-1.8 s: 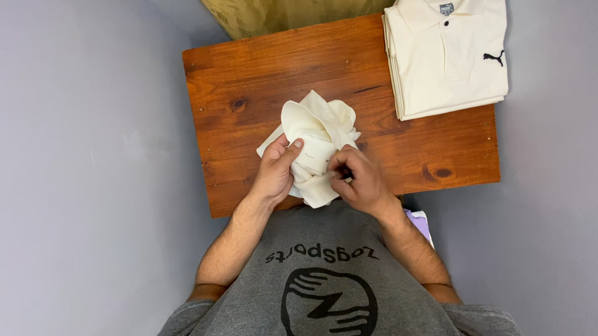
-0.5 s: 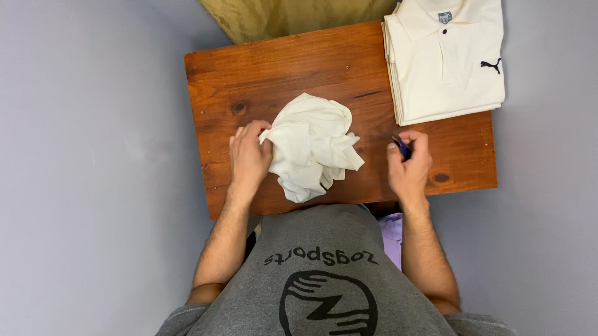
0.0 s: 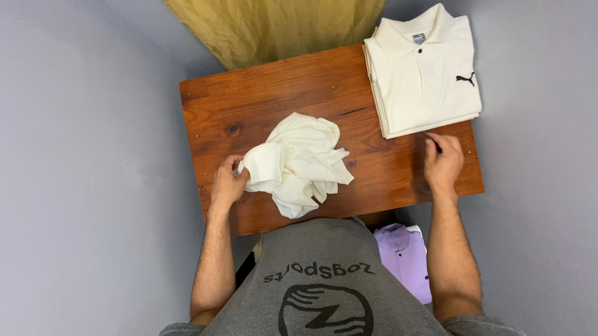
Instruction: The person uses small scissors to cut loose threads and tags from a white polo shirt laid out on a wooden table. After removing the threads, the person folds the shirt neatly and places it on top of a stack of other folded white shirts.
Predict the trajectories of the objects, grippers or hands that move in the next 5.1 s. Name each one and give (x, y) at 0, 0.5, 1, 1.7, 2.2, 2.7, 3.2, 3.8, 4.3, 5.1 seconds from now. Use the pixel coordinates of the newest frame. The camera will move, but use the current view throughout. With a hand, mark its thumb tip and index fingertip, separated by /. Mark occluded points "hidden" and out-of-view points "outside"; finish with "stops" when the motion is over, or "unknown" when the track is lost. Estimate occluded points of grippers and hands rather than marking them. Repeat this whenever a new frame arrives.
white polo shirt: (297, 164) (294, 166) (291, 188) (316, 220) (293, 174) (300, 163) (300, 161) (292, 164) (296, 162) (299, 169)
small blue thread scissors: (436, 147) (421, 128) (406, 110) stops
left hand: (249, 171)/(245, 162) (240, 196)/(222, 175) (254, 183)/(247, 180) (258, 215)/(253, 197) (213, 177)/(215, 173) (303, 220)/(297, 212) (298, 230)/(297, 222) (299, 217)/(292, 225) (246, 222)/(229, 209) (201, 183)/(193, 177)
right hand: (428, 139)/(428, 133) (390, 119)/(399, 98) (306, 185)/(302, 178) (406, 224)/(401, 215) (384, 147)/(389, 123) (347, 197)/(358, 191) (357, 178)/(354, 184) (295, 237)/(295, 203) (316, 219)/(325, 214) (400, 178)/(415, 187)

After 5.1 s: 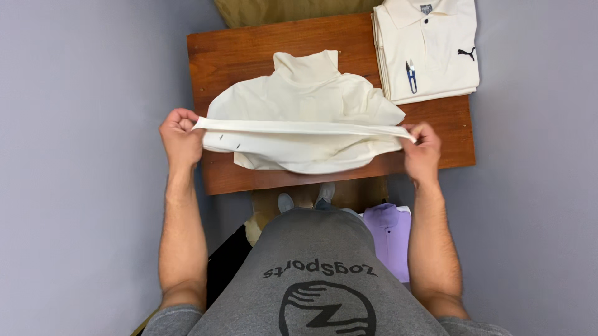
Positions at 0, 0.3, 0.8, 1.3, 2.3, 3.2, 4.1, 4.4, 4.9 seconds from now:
white polo shirt: (304, 119) (306, 122) (307, 118) (306, 119) (308, 102) (314, 93) (326, 114) (332, 117) (305, 53)
left hand: (206, 126)/(199, 119) (225, 133)/(218, 131) (255, 139)/(256, 134) (274, 135)/(282, 139) (336, 142)/(342, 134) (351, 136)/(353, 135) (244, 114)/(213, 98) (268, 120)/(259, 121) outside
right hand: (399, 137)/(413, 146) (407, 119)/(408, 118) (410, 121)/(401, 118) (402, 128)/(399, 129) (344, 150)/(339, 142) (359, 139)/(357, 130) (434, 142)/(431, 129) (434, 128)/(432, 128) unknown

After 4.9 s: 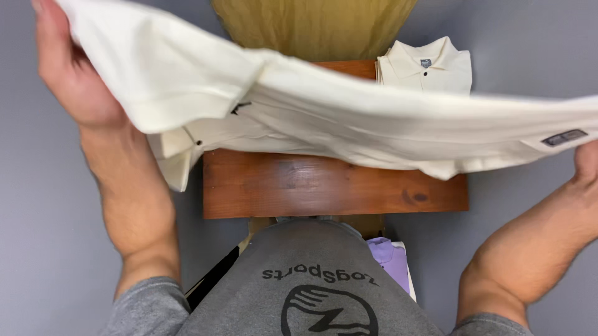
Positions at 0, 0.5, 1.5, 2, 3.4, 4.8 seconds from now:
white polo shirt: (308, 107) (296, 92) (295, 144) (299, 147) (294, 146) (303, 154)
left hand: (62, 4)/(86, 39) (4, 155)/(31, 122) (191, 171)/(184, 169) (218, 201)/(194, 205) (220, 180)/(201, 178) (272, 175)/(278, 160)

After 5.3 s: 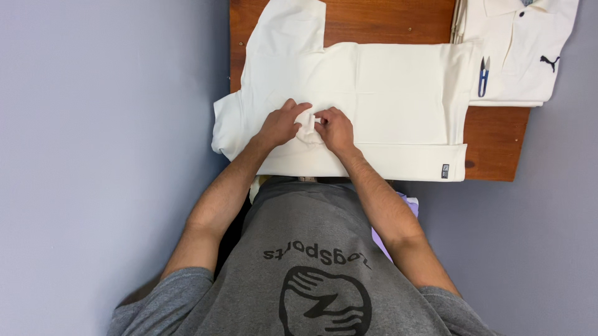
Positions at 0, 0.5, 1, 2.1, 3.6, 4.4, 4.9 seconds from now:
white polo shirt: (346, 105) (338, 102) (341, 103) (333, 110) (364, 109) (354, 137) (360, 139)
left hand: (303, 127)/(312, 112) (298, 131)/(299, 125) (280, 120)/(279, 100) (260, 164)/(261, 151) (277, 29)/(275, 20) (266, 127)/(261, 116) (262, 94)/(258, 90)
right hand: (312, 126)/(313, 119) (330, 127)/(332, 126) (389, 211)/(398, 206) (303, 172)/(300, 164) (483, 66)/(483, 62) (471, 125)/(480, 116) (473, 95)/(476, 102)

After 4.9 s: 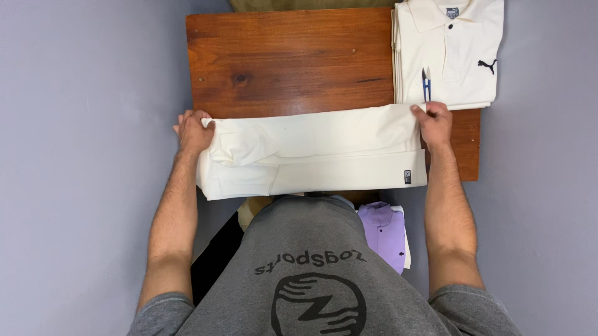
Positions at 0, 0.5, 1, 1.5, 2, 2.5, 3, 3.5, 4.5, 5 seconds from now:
white polo shirt: (313, 154) (313, 151) (311, 153) (308, 151) (301, 155) (295, 154) (294, 156) (297, 156) (300, 153) (312, 153)
left hand: (218, 121)/(214, 118) (216, 120)/(208, 104) (263, 167)/(257, 138) (252, 149)/(239, 128) (234, 148)/(227, 132) (242, 182)/(246, 178) (219, 133)/(217, 122) (217, 155)/(222, 124) (268, 165)/(256, 139) (284, 162)/(277, 135)
right hand: (410, 103)/(415, 109) (408, 112)/(414, 111) (410, 125)/(416, 130) (323, 131)/(321, 125) (284, 132)/(287, 132) (275, 172)/(272, 144) (246, 143)/(251, 129) (259, 152)/(252, 133) (394, 131)/(427, 129) (418, 145)/(427, 147)

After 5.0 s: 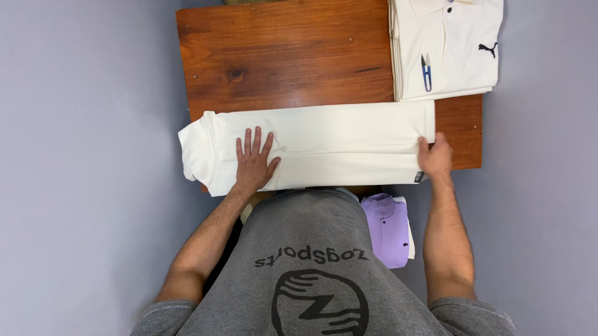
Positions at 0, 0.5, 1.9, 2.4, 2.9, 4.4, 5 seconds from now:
white polo shirt: (313, 147) (342, 141) (324, 142) (337, 139) (335, 138) (323, 133) (305, 107)
left hand: (285, 158)/(276, 131) (254, 115)/(222, 100) (251, 112)/(240, 118) (235, 90)/(233, 85) (238, 109)/(223, 84) (274, 115)/(252, 90) (297, 90)/(281, 60)
right hand: (421, 134)/(430, 136) (428, 138)/(450, 117) (357, 132)/(377, 110) (433, 124)/(463, 120) (450, 127)/(459, 125) (417, 131)/(443, 121) (388, 155)/(400, 137)

